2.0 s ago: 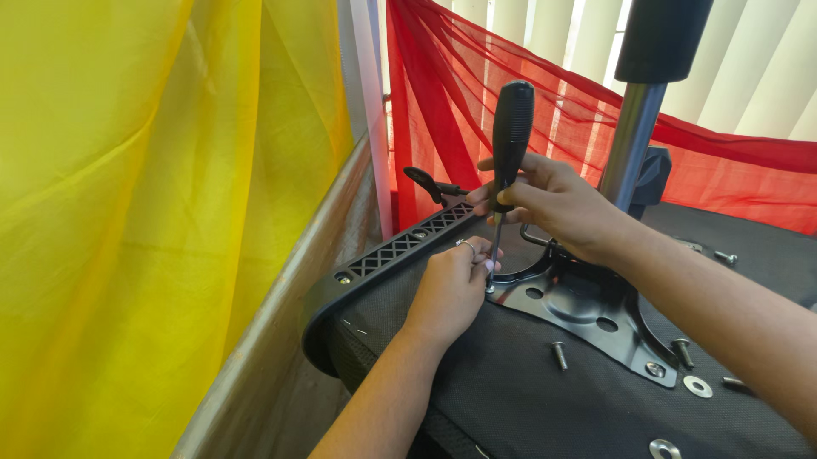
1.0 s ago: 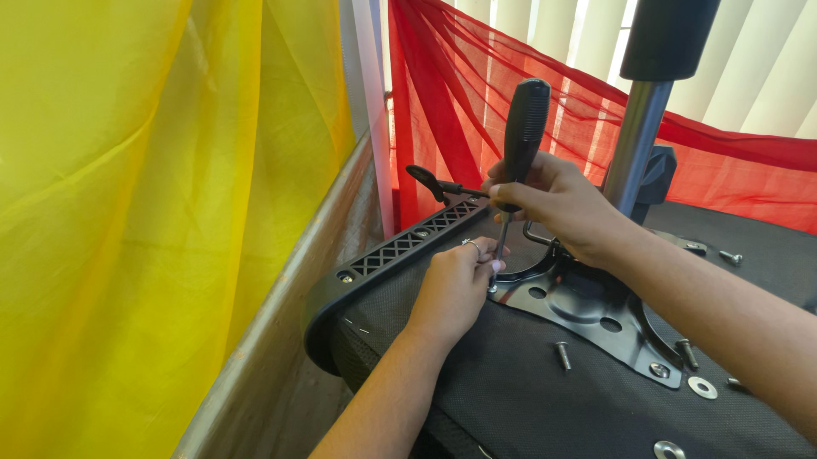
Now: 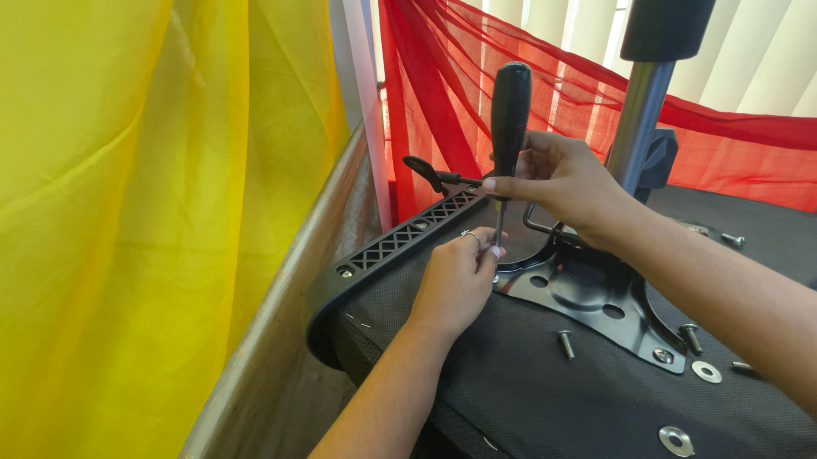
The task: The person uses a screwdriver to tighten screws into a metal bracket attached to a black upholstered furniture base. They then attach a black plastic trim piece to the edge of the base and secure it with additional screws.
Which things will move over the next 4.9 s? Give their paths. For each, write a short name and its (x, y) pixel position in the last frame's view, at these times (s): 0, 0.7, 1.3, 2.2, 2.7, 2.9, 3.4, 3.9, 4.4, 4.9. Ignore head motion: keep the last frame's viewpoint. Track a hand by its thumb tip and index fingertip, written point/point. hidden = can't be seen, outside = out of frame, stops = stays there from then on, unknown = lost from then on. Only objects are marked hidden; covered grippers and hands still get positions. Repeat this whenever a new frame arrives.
black-handled screwdriver: (506, 153) (508, 154) (504, 153) (499, 154) (505, 154) (493, 154) (483, 157) (497, 151) (496, 151) (486, 150)
left hand: (492, 255)/(499, 243) (501, 253)/(503, 241) (498, 249)/(497, 229) (491, 250)/(501, 237) (494, 246)/(503, 232) (490, 244)/(500, 229) (489, 247)/(498, 221) (493, 249)/(497, 231) (490, 253)/(491, 242) (493, 254)/(489, 234)
right hand: (488, 191)/(495, 171) (483, 190)/(494, 178) (486, 186)/(493, 168) (490, 181)/(477, 165) (485, 193)/(478, 171) (490, 187)/(473, 171) (487, 191)/(474, 172) (493, 186)/(476, 162) (482, 194)/(483, 174) (477, 192)/(478, 183)

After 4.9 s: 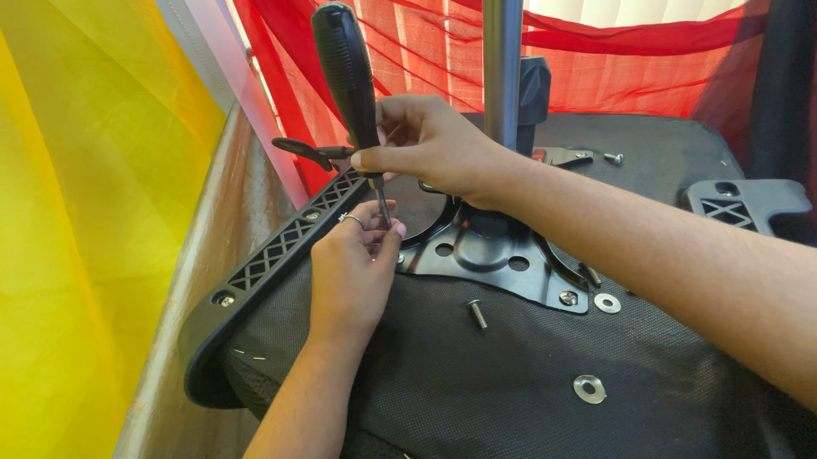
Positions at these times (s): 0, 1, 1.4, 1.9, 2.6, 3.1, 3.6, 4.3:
left hand: (396, 227)/(389, 205) (385, 226)/(393, 203) (396, 228)/(394, 216) (397, 231)/(394, 213) (397, 229)/(397, 220) (398, 227)/(393, 209) stops
right hand: (357, 164)/(359, 153) (365, 153)/(355, 128) (377, 150)/(357, 133) (361, 163)/(361, 133) (360, 165)/(351, 126) (362, 158)/(360, 148) (364, 152)/(351, 131) (358, 168)/(357, 150)

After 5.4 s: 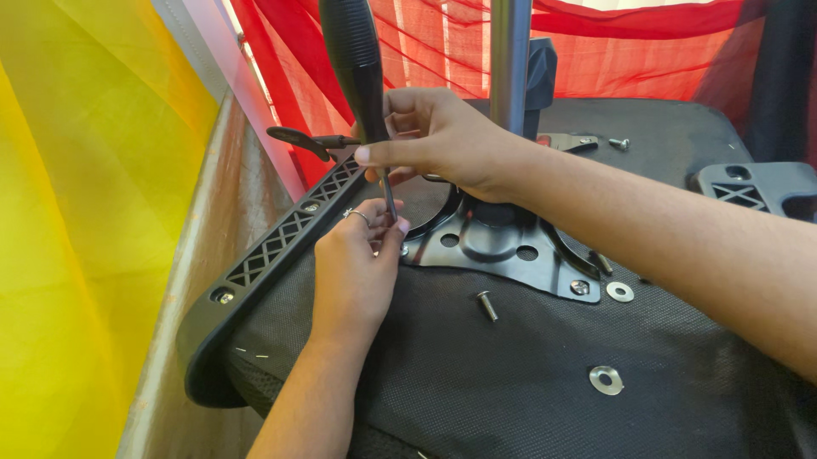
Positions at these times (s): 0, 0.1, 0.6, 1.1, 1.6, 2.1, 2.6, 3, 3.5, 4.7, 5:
black-handled screwdriver: (366, 97) (368, 99) (361, 99) (360, 95) (379, 105) (393, 110) (376, 110) (385, 94) (378, 122) (374, 119) (390, 123)
left hand: (401, 225)/(396, 208) (400, 223)/(401, 208) (401, 225)/(394, 198) (396, 226)/(395, 197) (405, 225)/(402, 208) (403, 221)/(399, 207) (391, 224)/(399, 206) (407, 218)/(407, 212) (411, 227)/(404, 214) (404, 223)/(412, 211) (410, 227)/(407, 223)
right hand: (364, 158)/(358, 143) (359, 161)/(356, 145) (360, 147)/(357, 120) (368, 151)/(358, 124) (387, 134)/(361, 124) (381, 132)/(362, 115) (383, 135)/(375, 130) (380, 148)/(382, 114) (374, 173)/(374, 147) (376, 155)/(374, 130) (367, 162)/(372, 129)

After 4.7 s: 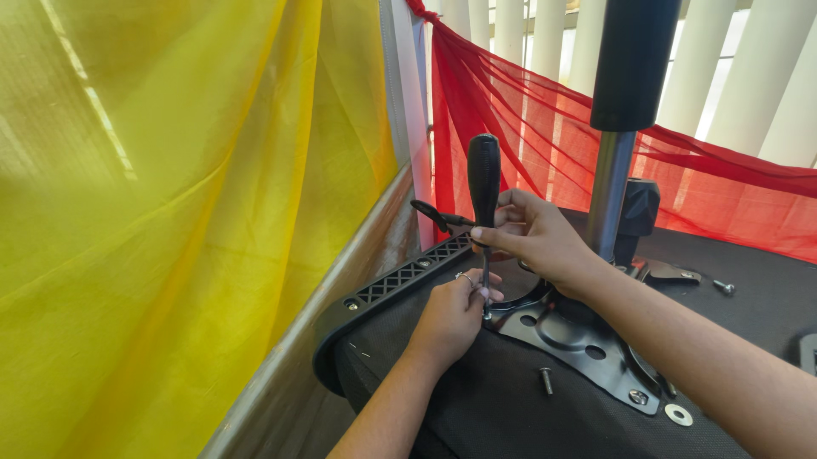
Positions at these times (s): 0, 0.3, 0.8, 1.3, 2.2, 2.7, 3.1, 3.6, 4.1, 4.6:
black-handled screwdriver: (484, 209) (495, 214) (502, 213) (502, 212) (534, 177) (543, 178) (533, 184) (533, 183) (530, 184) (543, 189)
left hand: (487, 288)/(497, 281) (491, 292)/(490, 289) (496, 294)/(496, 281) (489, 293)/(499, 276) (494, 319)/(486, 318) (495, 327)/(486, 321) (498, 325)/(481, 317) (499, 330)/(481, 324) (498, 323)/(478, 313) (506, 295)/(495, 301)
right hand: (478, 234)/(482, 216) (470, 237)/(482, 215) (477, 241)/(488, 230) (482, 233)/(492, 203) (522, 193)/(531, 168) (531, 187)/(533, 172) (523, 198)/(526, 173) (523, 197)/(526, 170) (522, 199)/(524, 165) (533, 192)/(543, 156)

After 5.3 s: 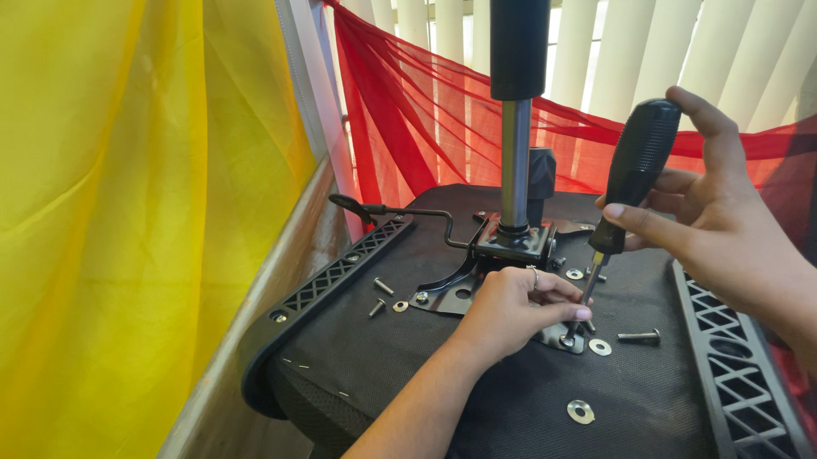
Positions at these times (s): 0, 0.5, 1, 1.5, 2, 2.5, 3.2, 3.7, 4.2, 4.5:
black-handled screwdriver: (624, 199) (639, 205) (658, 213) (617, 216) (613, 214) (581, 214) (602, 214) (589, 212) (581, 214) (590, 216)
left hand: (584, 315)/(577, 299) (589, 317)/(589, 304) (582, 318)/(591, 308) (588, 333)/(585, 325) (590, 323)/(586, 329) (585, 315)/(586, 325) (579, 317)/(578, 307) (578, 310)/(588, 309) (576, 312)/(586, 314) (578, 315)/(583, 315)
right hand: (618, 215)/(678, 99) (640, 208)/(692, 102) (635, 220)/(717, 133) (583, 242)/(599, 220) (589, 240)/(595, 211) (585, 251)/(574, 211) (594, 248)/(590, 222) (600, 244)/(589, 218) (585, 252)/(566, 231) (577, 257)/(571, 238)

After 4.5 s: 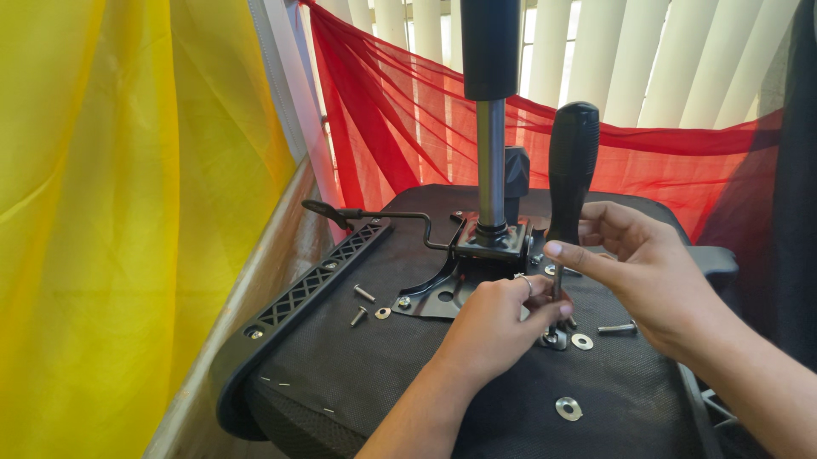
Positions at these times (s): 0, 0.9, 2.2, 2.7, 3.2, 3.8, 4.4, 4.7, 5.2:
black-handled screwdriver: (567, 207) (586, 210) (561, 204) (567, 207) (561, 203) (537, 202) stops
left hand: (559, 306)/(564, 305) (571, 295)/(575, 292) (560, 292)/(568, 290) (567, 294)/(571, 287) (563, 295)/(548, 300) (565, 295)/(551, 300) (555, 281)/(546, 282) (550, 275)/(556, 271) (551, 280)/(553, 277)
right hand: (556, 248)/(549, 229) (562, 246)/(543, 229) (564, 238)/(554, 219) (550, 245)/(541, 224) (536, 243)/(535, 218) (537, 239)/(534, 217) (533, 244)/(521, 227) (537, 238)/(528, 226) (540, 233)/(525, 225)

